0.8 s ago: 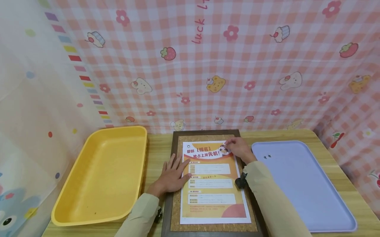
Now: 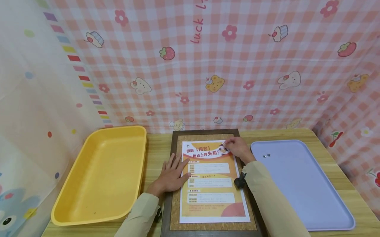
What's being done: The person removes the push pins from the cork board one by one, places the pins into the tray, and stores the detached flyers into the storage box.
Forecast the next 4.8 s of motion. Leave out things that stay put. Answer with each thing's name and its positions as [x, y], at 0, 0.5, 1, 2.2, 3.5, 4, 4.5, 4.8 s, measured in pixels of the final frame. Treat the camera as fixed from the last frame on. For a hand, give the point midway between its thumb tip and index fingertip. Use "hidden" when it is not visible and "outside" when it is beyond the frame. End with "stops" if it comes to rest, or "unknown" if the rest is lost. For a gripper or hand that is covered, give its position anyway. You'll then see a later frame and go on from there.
small metal push pin: [223, 144] [222, 144] [223, 144] [223, 143] [232, 143] [239, 144] [248, 143] [253, 144]
right hand: [222, 143] [222, 144] [222, 144] [222, 144] [229, 142] [236, 142] [243, 142] [249, 142]

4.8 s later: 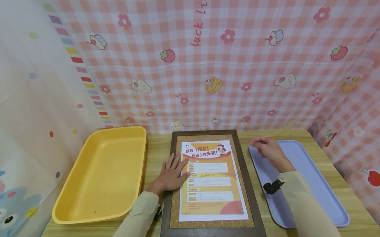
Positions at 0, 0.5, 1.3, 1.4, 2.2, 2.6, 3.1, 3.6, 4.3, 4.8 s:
small metal push pin: [251, 144] [261, 144] [268, 149] [268, 149] [266, 152] stops
right hand: [247, 142] [257, 143] [263, 148] [263, 148] [262, 150] [262, 150] [262, 150] [262, 150] [262, 148] [261, 145]

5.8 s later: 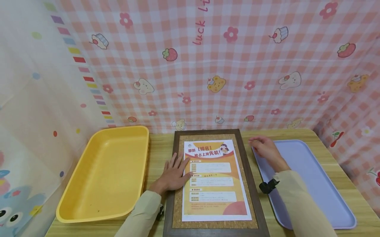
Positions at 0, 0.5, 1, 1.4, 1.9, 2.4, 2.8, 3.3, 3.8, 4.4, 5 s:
right hand: [245, 140] [232, 141] [217, 143] [208, 143] [197, 144] [193, 145] [190, 144] stops

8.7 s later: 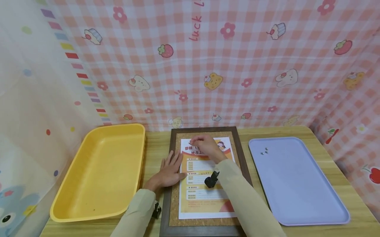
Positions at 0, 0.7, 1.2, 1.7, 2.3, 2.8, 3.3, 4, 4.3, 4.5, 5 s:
small metal push pin: [191, 142] [198, 141] [208, 141] [223, 142] [238, 141] [255, 142] [266, 148] [266, 152] stops
right hand: [190, 142] [197, 140] [206, 140] [222, 140] [235, 140] [250, 141] [260, 147] [261, 151] [261, 153] stops

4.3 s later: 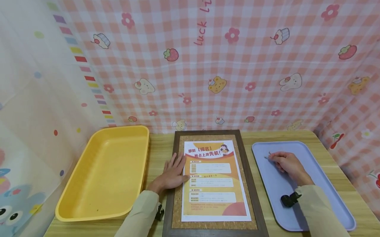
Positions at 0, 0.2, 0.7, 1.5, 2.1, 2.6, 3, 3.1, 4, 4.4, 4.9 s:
right hand: [264, 156] [264, 157] [264, 157] [264, 156] [253, 147] [235, 142] [227, 140] stops

